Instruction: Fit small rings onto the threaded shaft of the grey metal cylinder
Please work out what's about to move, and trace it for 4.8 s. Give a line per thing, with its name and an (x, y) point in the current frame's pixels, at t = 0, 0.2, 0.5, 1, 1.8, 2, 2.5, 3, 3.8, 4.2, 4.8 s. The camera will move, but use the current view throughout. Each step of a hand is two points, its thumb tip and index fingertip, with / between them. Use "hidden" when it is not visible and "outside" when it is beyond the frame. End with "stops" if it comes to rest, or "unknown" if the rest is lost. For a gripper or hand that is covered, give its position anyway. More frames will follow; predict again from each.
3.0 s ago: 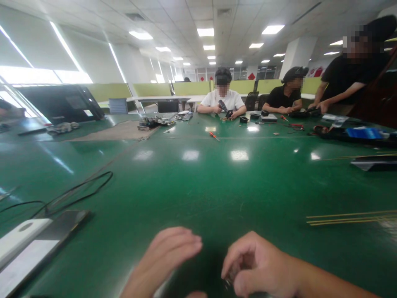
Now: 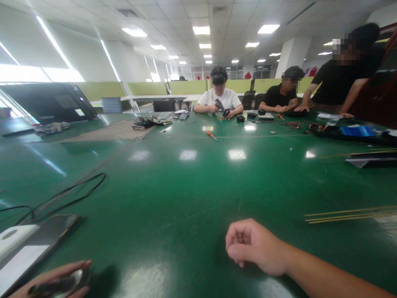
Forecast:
grey metal cylinder with shaft: hidden (157, 246) (219, 224) (217, 232) stops
small coiled metal ring: hidden hidden (225, 223) (226, 232) stops
right hand: (225, 256)/(229, 254) (226, 257)/(225, 241) (237, 235)/(228, 215) (240, 247)/(229, 229) (227, 241)/(224, 238) (227, 240)/(224, 239) (227, 239)/(225, 239) (228, 237)/(227, 239) stops

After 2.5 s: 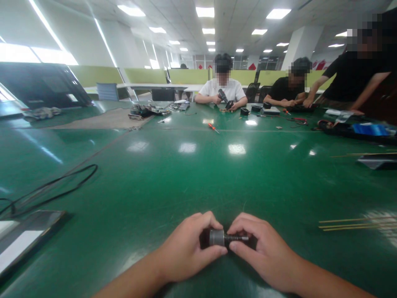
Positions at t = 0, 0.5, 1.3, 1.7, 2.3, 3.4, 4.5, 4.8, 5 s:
grey metal cylinder with shaft: (221, 238) (221, 238) (220, 237) (220, 237) (220, 235) (218, 233) stops
small coiled metal ring: (233, 238) (233, 238) (234, 237) (234, 237) (234, 236) (235, 234) (237, 231) stops
left hand: (222, 250)/(220, 237) (222, 249)/(220, 235) (222, 249)/(220, 234) (221, 247)/(219, 233) (222, 248)/(219, 233) (222, 244)/(217, 231) stops
right hand: (231, 245)/(229, 245) (233, 243)/(231, 244) (232, 243)/(233, 245) (233, 242)/(233, 244) (233, 243)/(234, 245) (234, 240)/(234, 241) (236, 238)/(236, 240) stops

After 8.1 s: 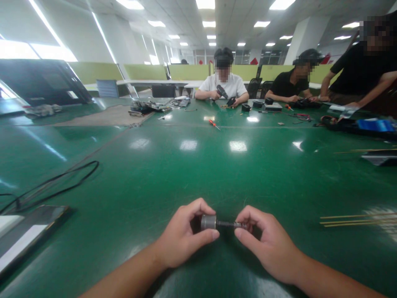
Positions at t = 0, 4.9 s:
right hand: (237, 230)/(239, 234) (223, 287)/(213, 266)

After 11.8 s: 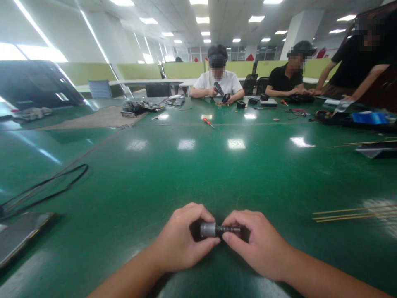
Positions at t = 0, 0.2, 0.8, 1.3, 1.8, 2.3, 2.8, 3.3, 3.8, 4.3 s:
grey metal cylinder with shaft: (213, 229) (212, 229) (212, 230) (212, 229) (212, 229) (212, 228) (211, 226) (210, 224) (210, 224) (207, 221)
small coiled metal ring: (226, 229) (226, 229) (226, 229) (226, 229) (226, 229) (227, 228) (228, 226) (227, 225) (229, 224) (231, 221)
left hand: (213, 238)/(211, 229) (213, 237)/(211, 229) (213, 238)/(210, 228) (213, 238)/(210, 229) (214, 239)/(211, 229) (214, 237)/(211, 227) (214, 234)/(211, 224) (213, 234)/(209, 224) (213, 231)/(209, 221) (211, 229)/(208, 219)
right hand: (226, 236)/(225, 238) (226, 236)/(225, 238) (226, 236)/(225, 239) (226, 237)/(225, 239) (226, 237)/(225, 239) (226, 235)/(225, 238) (229, 234)/(227, 237) (227, 232)/(227, 234) (228, 230)/(228, 233) (229, 227)/(230, 232)

